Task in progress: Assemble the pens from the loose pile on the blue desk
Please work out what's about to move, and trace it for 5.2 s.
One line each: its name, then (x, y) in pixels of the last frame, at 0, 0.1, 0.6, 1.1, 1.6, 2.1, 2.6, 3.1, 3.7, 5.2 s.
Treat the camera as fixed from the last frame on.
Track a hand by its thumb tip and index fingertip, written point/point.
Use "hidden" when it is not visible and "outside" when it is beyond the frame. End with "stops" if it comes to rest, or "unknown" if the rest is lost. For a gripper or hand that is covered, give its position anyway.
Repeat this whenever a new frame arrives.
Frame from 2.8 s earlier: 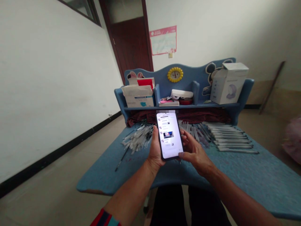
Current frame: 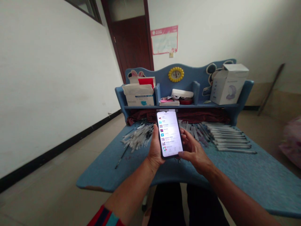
right hand: (178, 154)/(178, 130) (178, 154)/(178, 130) (178, 153)/(177, 130) (178, 153)/(176, 131) (178, 153)/(176, 131) (178, 152)/(178, 131) (178, 150)/(178, 131) (179, 145)/(179, 132) (179, 144)/(180, 132) (182, 138)/(180, 134)

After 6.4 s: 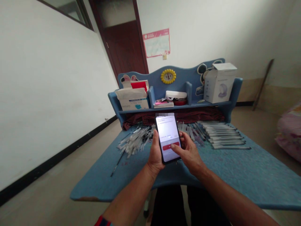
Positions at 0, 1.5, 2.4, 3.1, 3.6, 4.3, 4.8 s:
right hand: (171, 146)/(175, 134) (171, 145)/(176, 135) (173, 145)/(176, 134) (176, 141)/(175, 134) (173, 145)/(174, 131) stops

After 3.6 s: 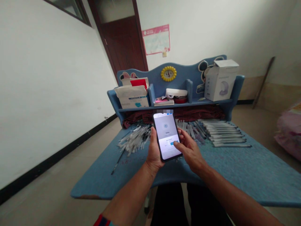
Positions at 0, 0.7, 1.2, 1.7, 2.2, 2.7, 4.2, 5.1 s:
black smartphone: (167, 136) (168, 136) (168, 136) (168, 137) (167, 137) (165, 134) (161, 139) (163, 139)
left hand: (153, 128)/(175, 127) (154, 128)/(174, 126) (154, 128)/(173, 126) (154, 128)/(174, 127) (151, 128)/(173, 125) (150, 125)/(171, 122) (145, 132)/(167, 128) (148, 132)/(169, 129)
right hand: (174, 143)/(175, 129) (176, 142)/(176, 130) (176, 142)/(176, 130) (176, 142)/(175, 130) (177, 142)/(175, 129) (178, 144)/(176, 128) (171, 156)/(171, 132) (172, 151)/(173, 133)

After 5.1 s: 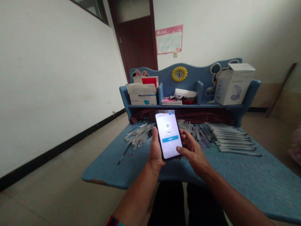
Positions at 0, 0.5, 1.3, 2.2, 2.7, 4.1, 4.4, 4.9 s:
black smartphone: (169, 136) (170, 136) (168, 135) (167, 136) (168, 136) (175, 137) stops
left hand: (155, 128)/(175, 127) (156, 127)/(175, 127) (154, 127)/(173, 126) (153, 127)/(173, 125) (154, 127)/(173, 125) (162, 129)/(178, 127) (163, 129)/(178, 127) (161, 128)/(175, 126)
right hand: (177, 149)/(179, 132) (178, 147)/(179, 132) (177, 155)/(177, 130) (177, 153)/(178, 130) (178, 152)/(178, 131) (180, 141)/(181, 135) (179, 140)/(181, 135) (185, 137)/(179, 135)

